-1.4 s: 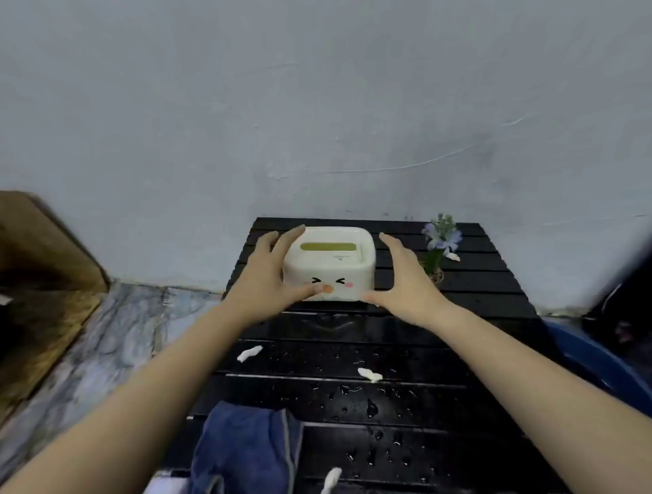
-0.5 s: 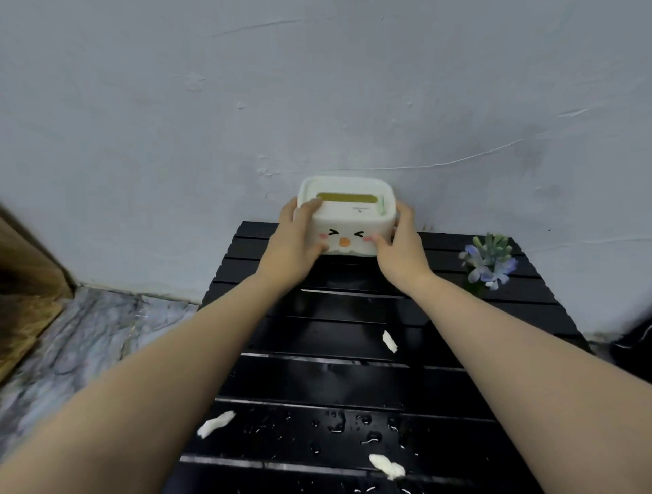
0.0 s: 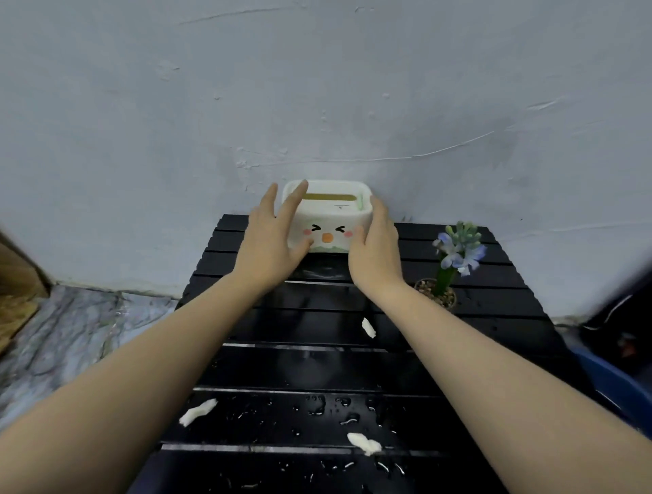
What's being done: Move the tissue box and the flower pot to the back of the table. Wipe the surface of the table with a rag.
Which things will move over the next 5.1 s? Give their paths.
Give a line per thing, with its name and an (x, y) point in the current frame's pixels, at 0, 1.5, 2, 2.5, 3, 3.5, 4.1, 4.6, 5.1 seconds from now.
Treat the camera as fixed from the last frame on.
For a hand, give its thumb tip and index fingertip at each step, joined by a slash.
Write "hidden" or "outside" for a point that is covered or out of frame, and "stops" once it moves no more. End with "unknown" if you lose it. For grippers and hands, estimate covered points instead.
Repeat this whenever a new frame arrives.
small gray pot with blue flowers: (447, 273) (414, 216) stops
blue rag: outside outside outside outside (288, 484) (181, 376) (340, 377) (266, 311) (296, 298)
white paper scrap: (198, 412) (198, 412) (198, 412) (198, 412) (198, 412) (279, 410) (370, 408) (459, 432) (459, 432)
white paper scrap: (364, 443) (364, 443) (364, 443) (364, 443) (364, 443) (364, 443) (367, 440) (440, 462) (440, 462)
left hand: (309, 237)/(303, 183) (340, 302)/(345, 287) (341, 302)/(344, 285) outside/(223, 449) outside/(268, 484) (157, 421)/(177, 412) (346, 406)/(334, 388) (264, 328)/(272, 329) (298, 308)/(283, 308)
right hand: (363, 222)/(369, 192) (390, 247)/(391, 225) (393, 270)/(404, 234) outside/(448, 457) outside/(474, 492) outside/(476, 492) outside/(478, 487) outside/(500, 471) outside/(501, 464)

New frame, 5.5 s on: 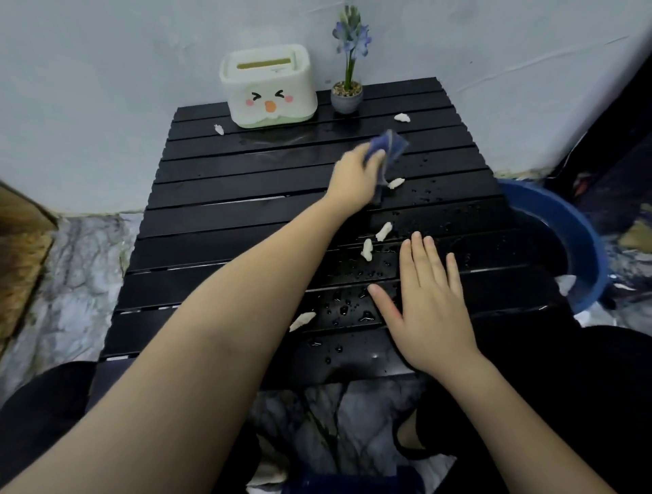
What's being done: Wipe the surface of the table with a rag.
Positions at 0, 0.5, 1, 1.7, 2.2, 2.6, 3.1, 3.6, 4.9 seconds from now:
blue rag: (383, 156) (138, 185) (309, 155) (170, 215) (324, 199) (212, 333) (283, 311) (412, 235) (488, 289)
white paper scrap: (384, 231) (384, 231) (384, 231) (384, 231) (384, 231) (384, 231) (384, 231) (425, 216) (429, 214)
white paper scrap: (303, 321) (303, 321) (303, 321) (303, 321) (303, 321) (303, 321) (314, 314) hidden (440, 243)
left hand: (378, 154)/(380, 155) (132, 190)/(133, 195) (312, 155)/(309, 157) (159, 216)/(157, 219) (314, 204)/(312, 192) (202, 349)/(217, 304) (304, 323)/(275, 268) (428, 243)/(412, 202) (514, 303)/(513, 252)
right hand: (374, 284)/(410, 242) (374, 287)/(411, 244) (373, 288)/(409, 245) (377, 303)/(415, 252) (379, 301)/(417, 252) (376, 323)/(419, 263) (376, 325)/(420, 265) (388, 322)/(429, 267) (501, 363)/(574, 290)

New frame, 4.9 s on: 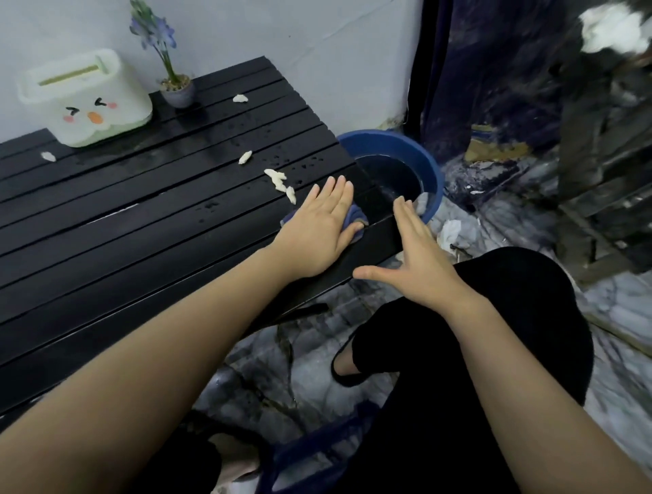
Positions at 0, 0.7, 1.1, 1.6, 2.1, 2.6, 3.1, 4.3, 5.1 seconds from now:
blue rag: (343, 220) (246, 130) (232, 223) (361, 146) (165, 170) (256, 162) (294, 97) (360, 142) (234, 259)
white paper scrap: (274, 174) (274, 174) (274, 174) (370, 164) hidden hidden hidden hidden hidden
white paper scrap: (279, 183) (279, 183) (279, 183) (372, 172) hidden hidden hidden hidden hidden
white paper scrap: (290, 195) (290, 195) (290, 195) (375, 175) hidden hidden hidden hidden hidden
white paper scrap: (246, 157) (246, 157) (246, 157) (246, 157) (246, 157) (268, 148) hidden hidden hidden
left hand: (357, 221)/(348, 183) (252, 120)/(251, 124) (243, 222)/(227, 184) (370, 150)/(362, 122) (175, 171)/(160, 145) (266, 165)/(261, 136) (302, 96)/(303, 92) (365, 148)/(362, 128) (240, 267)/(240, 222)
right hand: (354, 270)/(397, 196) (338, 225)/(378, 174) (335, 224)/(380, 176) (335, 221)/(379, 176) (333, 212)/(376, 169) (333, 213)/(375, 173) (333, 213)/(375, 173) (333, 214)/(376, 172) (362, 227)/(399, 194)

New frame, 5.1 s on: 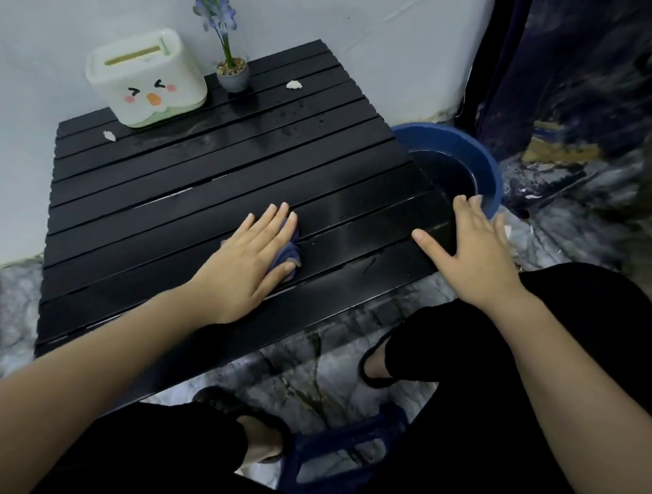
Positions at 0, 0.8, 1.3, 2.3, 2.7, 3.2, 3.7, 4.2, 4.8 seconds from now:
blue rag: (281, 254) (390, 159) (363, 275) (327, 141) (132, 221) (300, 133) (235, 118) (349, 94) (349, 87)
left hand: (288, 262)/(289, 216) (403, 162)/(406, 148) (370, 284)/(375, 235) (335, 140)/(335, 129) (142, 216)/(118, 214) (309, 130)/(297, 110) (244, 118)/(217, 106) (349, 98)/(348, 78) (349, 86)/(350, 76)
right hand: (418, 231)/(459, 197) (423, 266)/(468, 199) (417, 275)/(462, 208) (380, 230)/(415, 170) (300, 225)/(319, 168) (304, 217)/(319, 167) (327, 184)/(352, 139) stops

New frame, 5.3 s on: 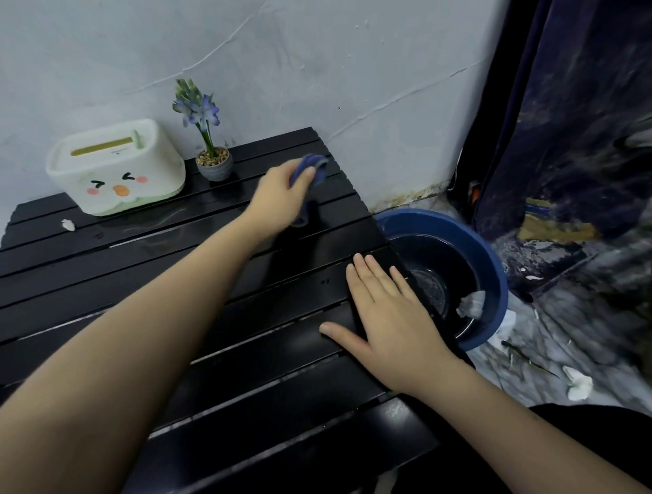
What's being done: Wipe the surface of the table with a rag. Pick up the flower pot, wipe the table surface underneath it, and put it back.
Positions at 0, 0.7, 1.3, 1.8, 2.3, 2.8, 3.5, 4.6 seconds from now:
small gray pot with blue flowers: (206, 136) (206, 136) (206, 136) (206, 136) (206, 136) (206, 136) (229, 111) (305, 66)
blue rag: (309, 176) (344, 174) (270, 277) (367, 281) (402, 209) (166, 189) (234, 200) (313, 149)
left hand: (311, 170)/(317, 166) (344, 175)/(336, 169) (273, 276)/(290, 248) (373, 284)/(373, 244) (397, 192)/(389, 226) (143, 171)/(166, 199) (231, 211)/(220, 186) (309, 161)/(316, 140)
right hand: (324, 321)/(349, 259) (355, 322)/(401, 259) (362, 326)/(417, 265) (365, 330)/(428, 274) (364, 327)/(426, 269) (250, 223)/(257, 187) (225, 152)/(221, 132) (289, 114)/(285, 92)

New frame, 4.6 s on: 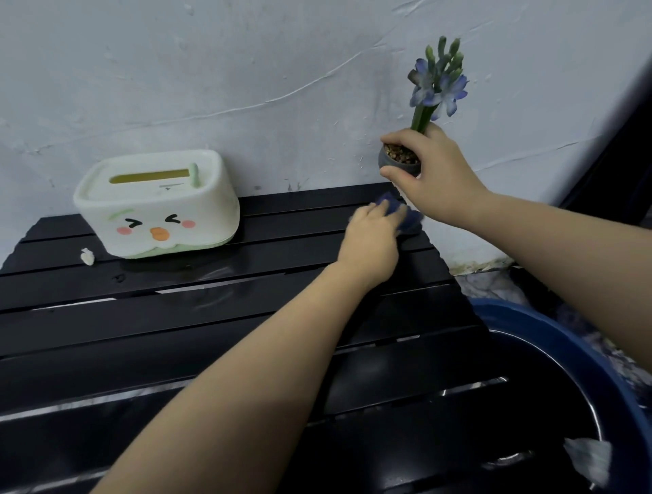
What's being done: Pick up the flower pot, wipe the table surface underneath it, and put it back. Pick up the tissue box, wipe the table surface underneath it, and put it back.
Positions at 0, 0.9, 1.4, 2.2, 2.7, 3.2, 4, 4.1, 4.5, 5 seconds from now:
white tissue box with cartoon face: (158, 205) (158, 205) (158, 205) (151, 204) (87, 111) (104, 100) (120, 165) (119, 189) (113, 213) (113, 213)
small gray pot with blue flowers: (420, 118) (342, 179) (334, 178) stops
blue rag: (399, 214) (337, 322) (67, 318) (66, 244) (207, 290) (68, 223) (64, 276) (89, 293) (51, 324) (154, 299)
left hand: (393, 228)/(403, 204) (318, 320)/(345, 298) (54, 323)/(78, 290) (68, 248)/(64, 227) (205, 293)/(222, 277) (66, 221)/(59, 226) (61, 283)/(61, 284) (81, 308)/(85, 288) (46, 331)/(63, 295) (153, 314)/(139, 289)
right hand: (385, 171)/(384, 144) (318, 226)/(318, 199) (293, 264)/(303, 221) (154, 238)/(183, 168) (94, 160)/(153, 78) (123, 149)/(172, 67) (136, 207)/(172, 131) (132, 226)/(166, 153) (127, 246)/(169, 161) (443, 489)/(444, 395)

